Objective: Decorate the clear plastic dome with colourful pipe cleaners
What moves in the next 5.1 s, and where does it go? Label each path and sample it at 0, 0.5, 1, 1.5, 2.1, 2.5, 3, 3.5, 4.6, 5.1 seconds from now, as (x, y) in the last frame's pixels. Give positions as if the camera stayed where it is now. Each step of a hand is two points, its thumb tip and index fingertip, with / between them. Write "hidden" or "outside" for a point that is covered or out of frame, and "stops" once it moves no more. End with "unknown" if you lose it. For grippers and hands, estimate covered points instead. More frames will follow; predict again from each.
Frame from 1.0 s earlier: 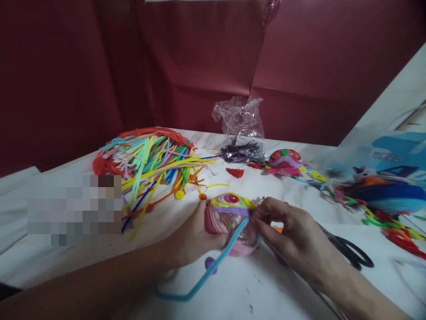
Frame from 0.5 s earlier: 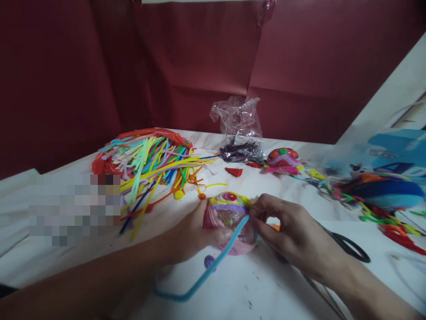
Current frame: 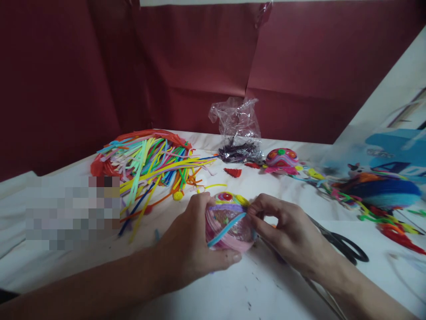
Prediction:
clear plastic dome with pink and yellow pipe cleaner trim: (229, 222) (232, 224) (234, 226) (235, 227) (235, 228) (237, 227) (239, 226) (240, 225) (237, 223) (240, 225)
light blue pipe cleaner: (214, 241) (225, 220) (226, 216) (228, 219) (226, 221) (227, 219) (230, 219) (232, 216) (224, 210) (227, 215)
left hand: (236, 256)/(216, 208) (216, 220)/(216, 227) (216, 215)/(216, 219) (216, 216)/(217, 225) (214, 222)/(218, 230) (212, 221)/(216, 228) (217, 221)/(220, 229) (222, 214)/(222, 223) (213, 214)/(211, 219) (216, 216)/(215, 222)
right hand: (252, 213)/(252, 224) (253, 214)/(254, 225) (255, 215)/(254, 224) (257, 219)/(256, 226) (256, 219)/(250, 222) (255, 207)/(256, 219) (260, 219)/(260, 224) (258, 212)/(259, 217) (253, 228)/(245, 208) (260, 223)/(253, 220)

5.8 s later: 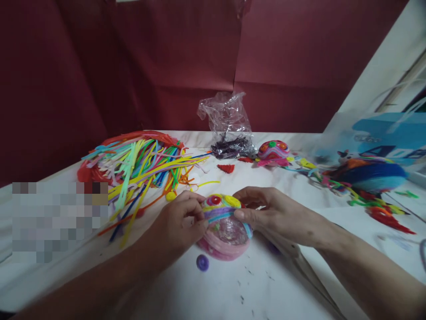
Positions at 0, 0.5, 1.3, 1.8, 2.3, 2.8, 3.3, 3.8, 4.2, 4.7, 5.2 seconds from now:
clear plastic dome with pink and yellow pipe cleaner trim: (224, 227) (222, 230) (223, 236) (222, 237) (221, 238) (221, 236) (225, 232) (221, 214) stops
light blue pipe cleaner: (212, 220) (211, 222) (213, 227) (212, 228) (211, 228) (208, 224) (210, 223) (204, 210) (208, 212) (226, 208) (229, 208)
left hand: (205, 221)/(203, 227) (200, 223)/(199, 229) (202, 227)/(203, 233) (201, 226)/(203, 233) (198, 229)/(199, 234) (198, 227)/(198, 225) (208, 228)/(217, 198) (203, 214)/(208, 190) (206, 218)/(211, 194) (227, 214)/(223, 190) (224, 208)/(221, 189)
right hand: (234, 211)/(233, 209) (232, 214)/(239, 217) (238, 222)/(242, 225) (237, 223)/(241, 226) (236, 226)/(243, 227) (234, 224)/(243, 226) (237, 213)/(234, 193) (234, 201)/(231, 187) (232, 206)/(228, 191) (232, 208)/(228, 191) (237, 201)/(236, 189)

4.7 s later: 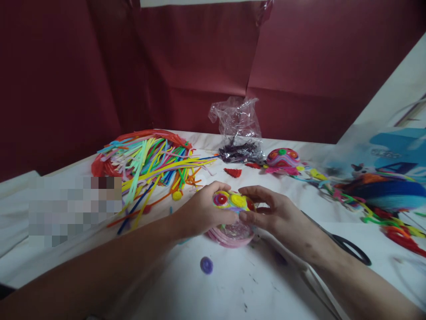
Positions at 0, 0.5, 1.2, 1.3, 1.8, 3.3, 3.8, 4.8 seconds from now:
clear plastic dome with pink and yellow pipe cleaner trim: (231, 219) (230, 216) (228, 215) (227, 215) (229, 215) (228, 212) stops
light blue pipe cleaner: (236, 212) (239, 212) (223, 212) (221, 213) (232, 207) (218, 211) (219, 207) (211, 212)
left hand: (237, 218)/(232, 193) (234, 211)/(231, 192) (230, 202)/(228, 190) (229, 203)/(227, 190) (230, 207)/(226, 191) (208, 216)/(211, 221) (209, 209)/(211, 213) (212, 210)/(208, 218)
right hand: (243, 212)/(238, 194) (249, 205)/(246, 193) (247, 211)/(241, 211) (248, 213)/(240, 212) (246, 208)/(240, 211) (243, 201)/(242, 208) (247, 206)/(240, 208) (246, 196)/(247, 195)

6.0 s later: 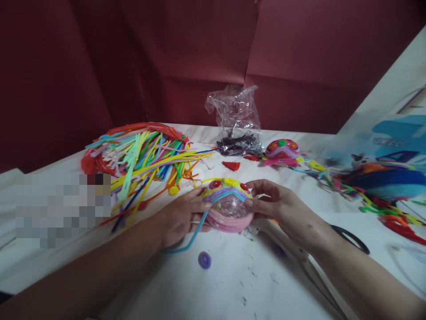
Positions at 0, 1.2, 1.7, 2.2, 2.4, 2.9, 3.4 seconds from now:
light blue pipe cleaner: (208, 209) (207, 203) (211, 208) (235, 201) (233, 201) (231, 196) (229, 194)

